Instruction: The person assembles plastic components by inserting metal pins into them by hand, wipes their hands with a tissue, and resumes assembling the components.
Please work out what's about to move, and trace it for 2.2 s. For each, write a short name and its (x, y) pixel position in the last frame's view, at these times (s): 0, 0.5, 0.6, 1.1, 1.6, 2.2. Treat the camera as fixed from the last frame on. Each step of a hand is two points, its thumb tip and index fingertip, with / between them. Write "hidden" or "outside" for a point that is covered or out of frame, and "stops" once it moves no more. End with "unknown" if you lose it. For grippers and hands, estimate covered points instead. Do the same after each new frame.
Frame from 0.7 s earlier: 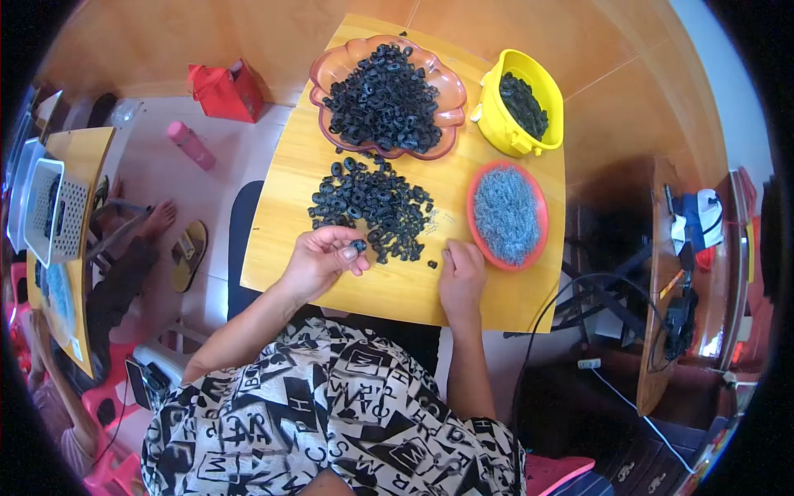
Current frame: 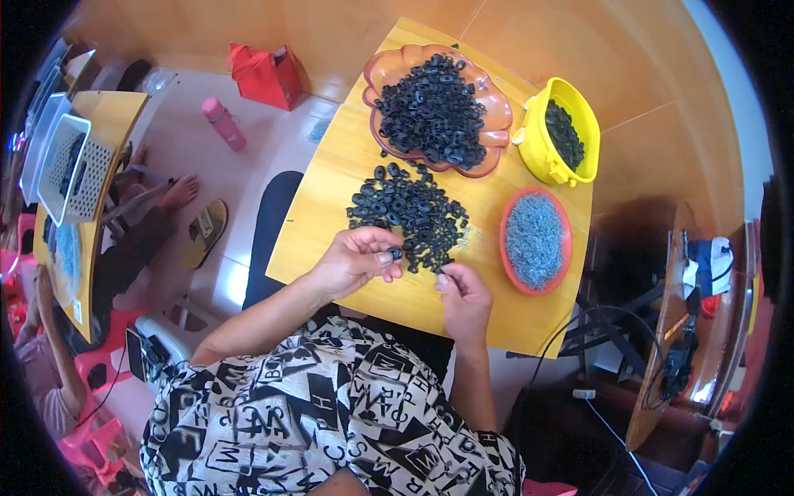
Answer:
black oval plastic housing: (396, 254) (395, 259) stops
small black plastic insert: (439, 272) (403, 261) (403, 262) hidden hidden hidden
left hand: (388, 255)/(399, 244) (392, 263)/(400, 254) (393, 264)/(400, 256) stops
right hand: (441, 279)/(443, 271) (408, 264)/(407, 258) (407, 264)/(407, 262) (408, 264)/(407, 262) (409, 273)/(408, 271) (408, 267)/(404, 264)

